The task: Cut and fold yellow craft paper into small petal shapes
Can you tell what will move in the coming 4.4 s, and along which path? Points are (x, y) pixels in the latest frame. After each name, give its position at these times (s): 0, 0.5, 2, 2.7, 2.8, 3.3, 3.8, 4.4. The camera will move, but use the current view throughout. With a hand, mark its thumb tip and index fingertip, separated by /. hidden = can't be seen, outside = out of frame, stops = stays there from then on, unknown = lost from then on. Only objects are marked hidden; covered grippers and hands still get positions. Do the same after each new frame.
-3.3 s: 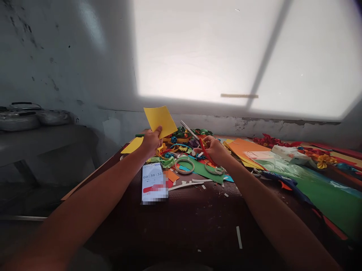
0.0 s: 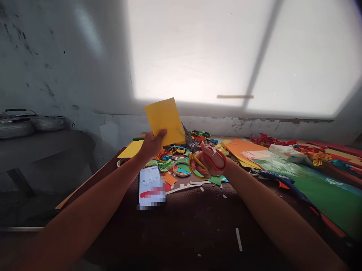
yellow paper sheet: (165, 123) (167, 122) (180, 129) (198, 141) (199, 147) (191, 166) (190, 169) (190, 169)
yellow paper sheet: (130, 150) (130, 150) (130, 150) (130, 150) (132, 148) (139, 142) (164, 145) (156, 126)
red and yellow handled scissors: (203, 154) (204, 151) (214, 141) (213, 168) (213, 168) (213, 168) (211, 165) (201, 155)
left hand: (168, 129)/(165, 135) (171, 132)/(170, 135) (176, 137)/(175, 137) (180, 148)/(173, 152) (165, 140)/(159, 141) (148, 150)/(143, 148) (157, 144)/(160, 140) (154, 123)/(153, 125)
right hand: (198, 140)/(195, 170) (200, 138)/(192, 166) (200, 140)/(209, 151) (194, 144)/(193, 149) (195, 149)/(197, 152) (189, 152)/(195, 158) (207, 165)/(205, 155) (196, 146)/(197, 165)

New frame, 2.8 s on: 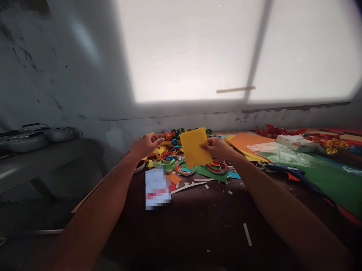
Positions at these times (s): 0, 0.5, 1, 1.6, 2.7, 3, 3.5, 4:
yellow paper sheet: (196, 147) (189, 165) (193, 170) stops
yellow paper sheet: (136, 151) (143, 145) (166, 147) (156, 128) (175, 136) (176, 136) (198, 130) (188, 135)
yellow paper sheet: hidden hidden hidden hidden (184, 126) (162, 130) (181, 156) (188, 169)
red and yellow handled scissors: (216, 166) (216, 166) (214, 162) (200, 153) (207, 142) (211, 158) (215, 161) (215, 161)
left hand: (167, 141)/(161, 142) (152, 152)/(147, 151) (160, 146)/(162, 141) (155, 126)/(154, 128) (177, 136)/(175, 134) (178, 136)/(174, 136) (182, 139)/(178, 147) (181, 136)/(177, 127)
right hand: (197, 147)/(200, 150) (192, 151)/(199, 157) (212, 162)/(209, 153) (197, 144)/(200, 163) (198, 142)/(206, 145) (205, 151)/(219, 151) (204, 133)/(206, 136) (207, 132)/(204, 121)

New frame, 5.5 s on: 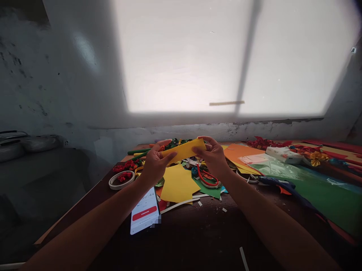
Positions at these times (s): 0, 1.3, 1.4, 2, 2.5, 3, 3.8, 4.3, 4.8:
yellow paper sheet: (183, 151) (190, 161) (190, 161) (191, 162) (191, 167) (193, 163) (196, 149) (195, 150) (200, 153)
left hand: (181, 152)/(172, 142) (195, 169)/(191, 171) (195, 168)/(191, 171) (195, 168)/(192, 172) (193, 155)/(187, 152) (192, 134)/(190, 139) (205, 160)/(201, 164) (204, 163)/(199, 165) (208, 167)/(202, 169)
right hand: (193, 149)/(198, 140) (190, 152)/(189, 153) (191, 151)/(190, 152) (193, 149)/(194, 149) (192, 150)/(192, 151) (191, 152)/(191, 155) (194, 150)/(190, 150) (193, 150)/(189, 151) (209, 135)/(204, 138)

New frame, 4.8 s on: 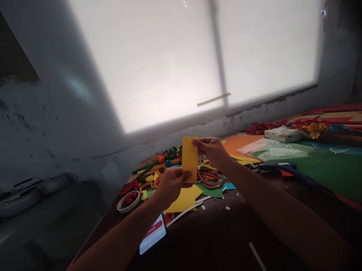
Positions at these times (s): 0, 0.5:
yellow paper sheet: (189, 160) (182, 163)
left hand: (198, 172)/(197, 174) (185, 170)/(186, 173)
right hand: (192, 141)/(192, 143) (181, 158)/(179, 155)

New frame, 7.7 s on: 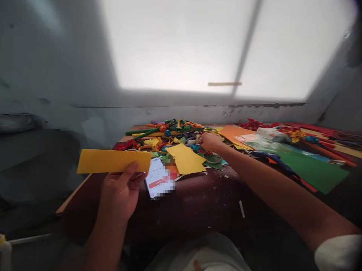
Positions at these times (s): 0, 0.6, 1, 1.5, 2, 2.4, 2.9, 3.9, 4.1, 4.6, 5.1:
yellow paper sheet: (114, 162) (111, 167) (114, 164) (115, 163) (118, 166) (114, 168) (114, 168) (195, 134) (192, 140) (186, 131) (179, 133)
small green paper piece: hidden hidden hidden (198, 134) (157, 155) (151, 158) (151, 163) hidden hidden hidden hidden
left hand: (141, 163)/(132, 160) (142, 165)/(130, 164) (142, 164)/(133, 161) (143, 165)/(134, 162) (142, 166)/(136, 167) (137, 166)/(134, 167) (138, 167)/(136, 167) (197, 157)/(190, 159) (197, 156)/(187, 157) (189, 145)/(178, 149) (178, 131)/(177, 132)
right hand: (198, 146)/(201, 143) (200, 149)/(200, 149) (203, 144)/(202, 146) (204, 135)/(195, 133) (159, 161)/(156, 158) (145, 162)/(151, 154) (145, 164)/(152, 166) (188, 142)/(189, 150) (198, 132)/(192, 143) (189, 126)/(186, 136) (187, 133)/(184, 128)

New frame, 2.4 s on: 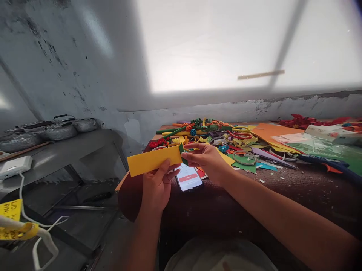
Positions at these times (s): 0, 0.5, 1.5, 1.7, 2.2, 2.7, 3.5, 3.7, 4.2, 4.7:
yellow paper sheet: (154, 160) (155, 159) (225, 131) (222, 138) (215, 128) (208, 131) (210, 140) stops
left hand: (172, 159)/(169, 160) (173, 160)/(171, 160) (227, 156)/(220, 156) (228, 155)/(216, 154) (219, 143)/(206, 146) (207, 129)/(205, 130) (205, 135)/(203, 136) (203, 133)/(202, 136) (210, 135)/(203, 128) (211, 136)/(203, 137)
right hand: (179, 157)/(183, 150) (179, 158)/(184, 161) (219, 139)/(219, 148) (230, 130)/(222, 141) (220, 124)/(215, 134) (217, 131)/(213, 126) (220, 133)/(216, 134) (219, 132)/(214, 135) (216, 138)/(218, 131) (214, 139)/(210, 127)

